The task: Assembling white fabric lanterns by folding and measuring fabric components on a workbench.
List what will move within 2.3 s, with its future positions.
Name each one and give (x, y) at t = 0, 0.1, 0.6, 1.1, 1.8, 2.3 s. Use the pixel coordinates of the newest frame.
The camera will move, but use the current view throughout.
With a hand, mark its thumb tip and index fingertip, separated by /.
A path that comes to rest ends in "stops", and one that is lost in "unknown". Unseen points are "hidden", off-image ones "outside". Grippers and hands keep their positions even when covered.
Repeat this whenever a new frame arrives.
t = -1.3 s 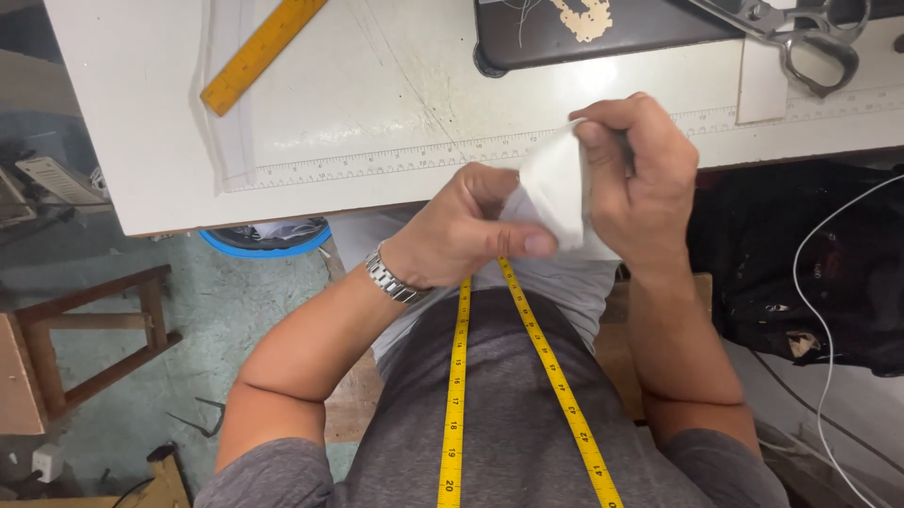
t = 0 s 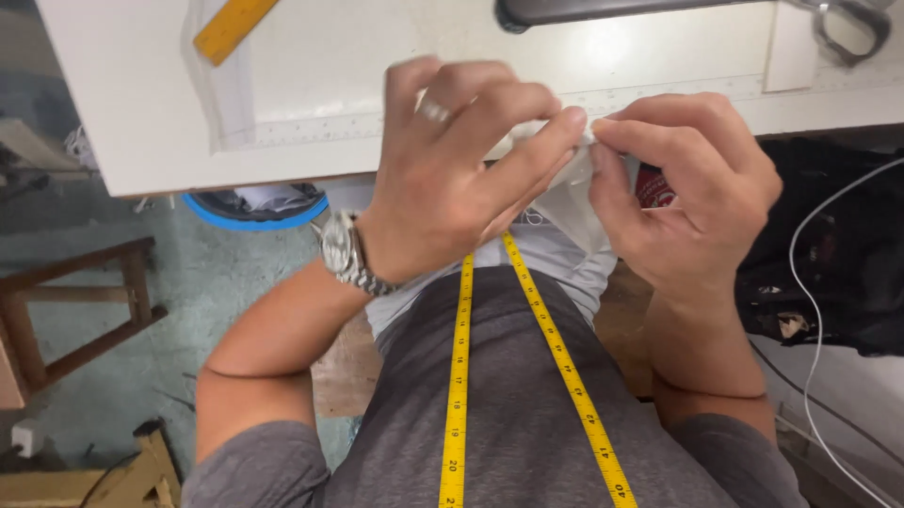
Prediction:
white fabric piece: (569, 186) (568, 189) (561, 192) (543, 178) (514, 148) hidden
left hand: (562, 131)/(575, 119) (560, 119)/(563, 121) (553, 156)/(547, 150) (556, 115)/(544, 121) (545, 92)/(529, 91) (623, 211)/(570, 69)
right hand: (594, 128)/(598, 131) (596, 133)/(598, 134) (577, 141)/(584, 147) (564, 148)/(567, 140) (543, 121)/(551, 114) unknown

